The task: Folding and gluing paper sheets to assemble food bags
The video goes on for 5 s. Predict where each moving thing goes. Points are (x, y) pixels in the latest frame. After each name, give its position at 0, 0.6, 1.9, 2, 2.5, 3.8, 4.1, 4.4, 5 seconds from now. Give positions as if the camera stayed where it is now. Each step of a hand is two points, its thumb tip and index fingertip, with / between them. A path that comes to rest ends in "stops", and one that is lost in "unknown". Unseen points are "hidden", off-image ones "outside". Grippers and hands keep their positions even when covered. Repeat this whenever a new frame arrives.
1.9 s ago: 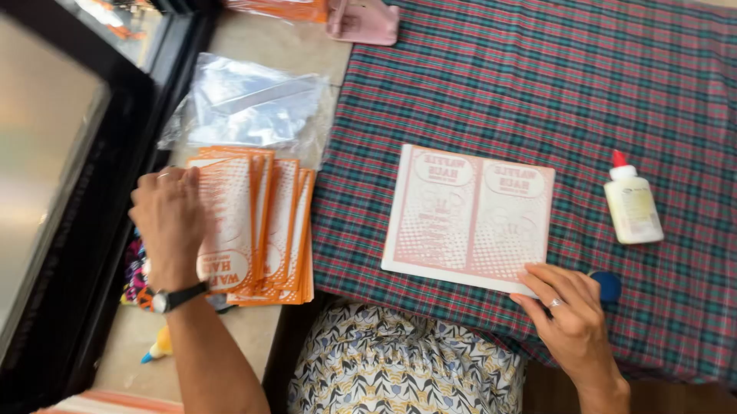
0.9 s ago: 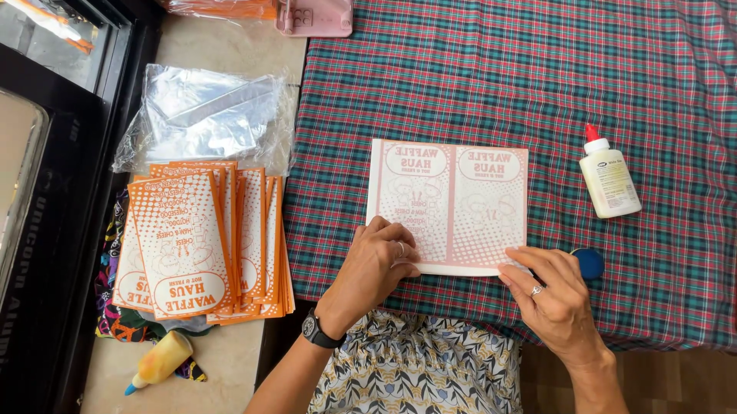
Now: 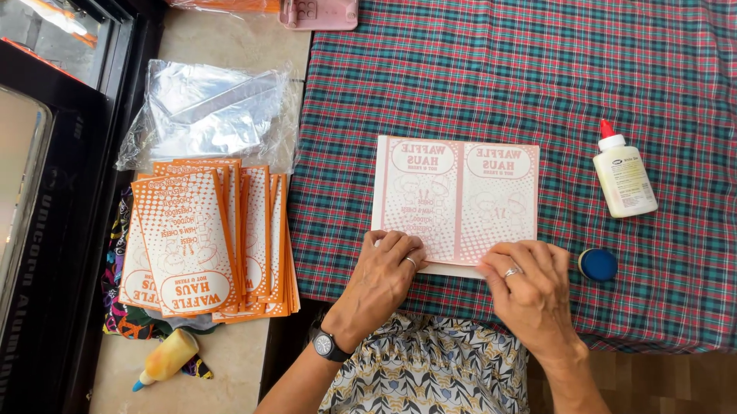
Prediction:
left hand: (426, 259)/(426, 254) (384, 265)/(378, 254) (386, 246)/(378, 253) (386, 246)/(376, 253) (384, 248)/(378, 251) (364, 258)/(401, 250) (398, 288)/(407, 254) (430, 292)/(419, 255) (470, 319)/(471, 258)
right hand: (477, 266)/(484, 261) (448, 267)/(452, 265) (448, 260)/(458, 259) (449, 260)/(459, 258) (449, 260)/(461, 256) (450, 263)/(464, 257) (456, 264)/(469, 258) (480, 266)/(487, 259) (496, 268)/(506, 264)

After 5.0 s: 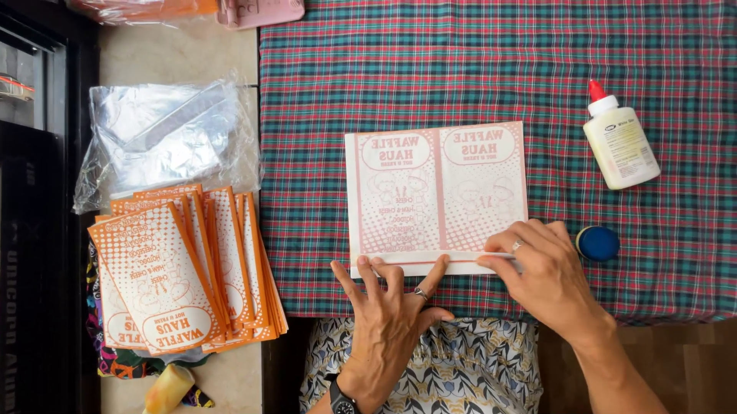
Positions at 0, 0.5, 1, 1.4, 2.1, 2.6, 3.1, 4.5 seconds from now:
small round blue jar: (597, 243) (597, 243) (597, 243) (495, 259) (527, 259) (467, 269) (433, 268) hidden
left hand: (456, 317)/(448, 255) (460, 324)/(450, 255) (459, 322)/(452, 256) (461, 321)/(450, 255) (460, 319)/(452, 252) (458, 326)/(442, 256) (441, 338)/(393, 257) (350, 273)/(328, 254)
right hand: (479, 260)/(489, 255) (482, 256)/(491, 253) (542, 248)/(529, 236) (478, 279)/(491, 264) (508, 275)/(516, 251) (453, 286)/(452, 267) (424, 289)/(418, 261) (450, 275)/(442, 264)

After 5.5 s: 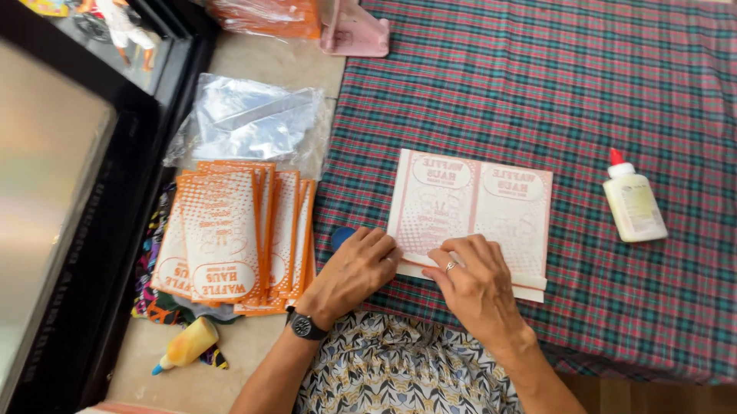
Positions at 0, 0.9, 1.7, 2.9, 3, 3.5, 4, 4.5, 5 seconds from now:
left hand: (398, 259)/(391, 261) (457, 255)/(453, 256) (467, 286)/(477, 286) (515, 288)/(506, 285) (514, 289)/(505, 286) (514, 287)/(506, 284) (510, 280)/(508, 277) (457, 278)/(441, 271) (430, 267)/(414, 268)
right hand: (426, 269)/(433, 258) (525, 251)/(517, 249) (527, 293)/(530, 285) (533, 288)/(538, 295) (532, 287)/(537, 295) (530, 287)/(536, 296) (535, 310)/(527, 304) (510, 319)/(507, 294) (496, 318)/(495, 287)

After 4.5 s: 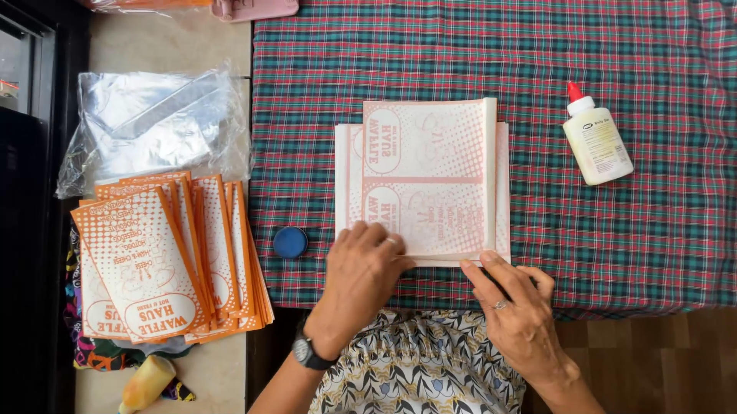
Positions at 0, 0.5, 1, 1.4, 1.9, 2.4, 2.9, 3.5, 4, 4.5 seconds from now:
small round blue jar: (289, 241) (289, 241) (289, 241) (289, 241) hidden hidden hidden hidden hidden (457, 273)
left hand: (413, 258)/(396, 252) (382, 252)/(364, 256) (380, 251)/(367, 258) (369, 253)/(362, 237) (307, 244)/(299, 222) (353, 274)/(356, 245) (341, 265)/(334, 237) (344, 255)/(350, 233) (330, 261)/(329, 236) (470, 297)/(446, 265)
right hand: (476, 289)/(467, 266) (461, 290)/(454, 260) (461, 287)/(453, 259) (460, 287)/(451, 257) (460, 289)/(450, 257) (463, 289)/(452, 260) (464, 289)/(450, 260) (499, 282)/(493, 250) (511, 280)/(491, 251) (457, 294)/(458, 265)

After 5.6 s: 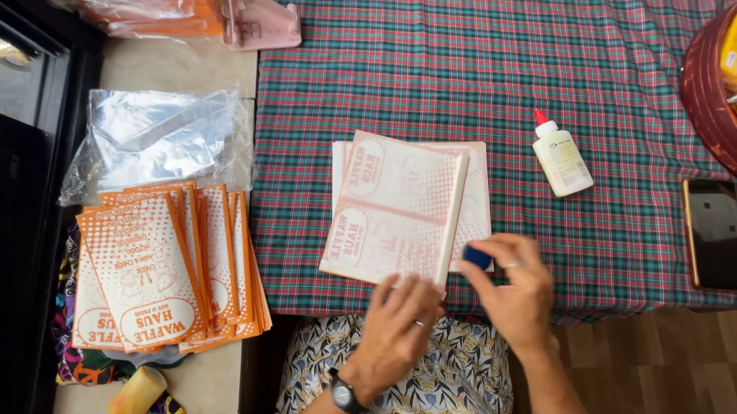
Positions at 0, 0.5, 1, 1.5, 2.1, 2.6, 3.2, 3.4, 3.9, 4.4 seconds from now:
orange and white Waffle Haus paper sheet: (396, 213) (391, 217) (384, 245) (387, 289) (396, 287) (399, 295) (397, 301) (401, 298) (445, 254) (394, 212)
small round blue jar: (477, 258) (469, 141) (453, 168) stops
left hand: (443, 312)/(441, 293) (447, 312)/(442, 287) (421, 311)/(426, 310) (421, 266)/(421, 228) (410, 256)/(411, 247) (404, 247)/(395, 247) (408, 261)/(402, 257) (408, 258)/(405, 256) (397, 251)/(419, 243) (368, 277)/(374, 267)
right hand: (457, 265)/(474, 243) (445, 150)/(476, 128) (450, 238)/(443, 244) (441, 289)/(430, 272) (450, 306)/(445, 266) (460, 301)/(459, 296) (464, 306)/(464, 304) (471, 317)/(472, 262) (491, 246)/(494, 245) (430, 274)/(421, 265)

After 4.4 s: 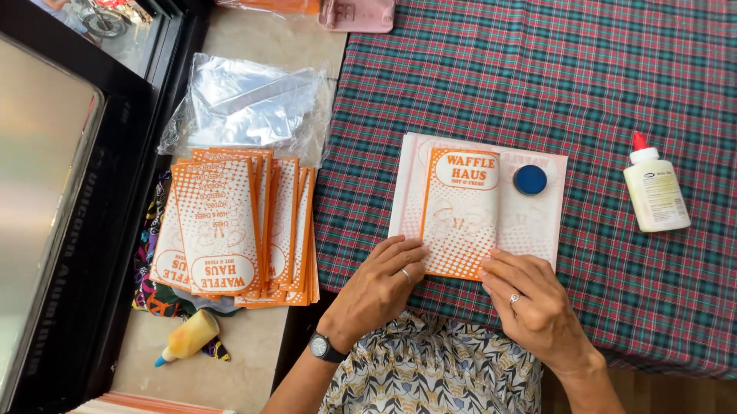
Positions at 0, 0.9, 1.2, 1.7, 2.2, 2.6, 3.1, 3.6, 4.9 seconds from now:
orange and white Waffle Haus paper sheet: (459, 214) (460, 211) (462, 212) (461, 211) (462, 212) (457, 212) (462, 210) (462, 207) (224, 223)
small round blue jar: (530, 179) (530, 179) (530, 179) (507, 271) (498, 224) (502, 157) (518, 150) (507, 261) (602, 257)
left hand: (422, 274)/(429, 265) (426, 255)/(439, 250) (432, 257)/(443, 245) (427, 255)/(437, 244) (423, 257)/(445, 251) (423, 257)/(439, 232) (425, 258)/(437, 235) (429, 256)/(440, 232) (197, 170)/(155, 143)
right hand: (485, 283)/(478, 272) (485, 280)/(477, 267) (521, 200)/(535, 185) (490, 286)/(506, 256) (490, 233)/(502, 208) (489, 161)/(504, 132) (505, 157)/(521, 127) (497, 272)/(510, 247) (539, 271)/(546, 257)

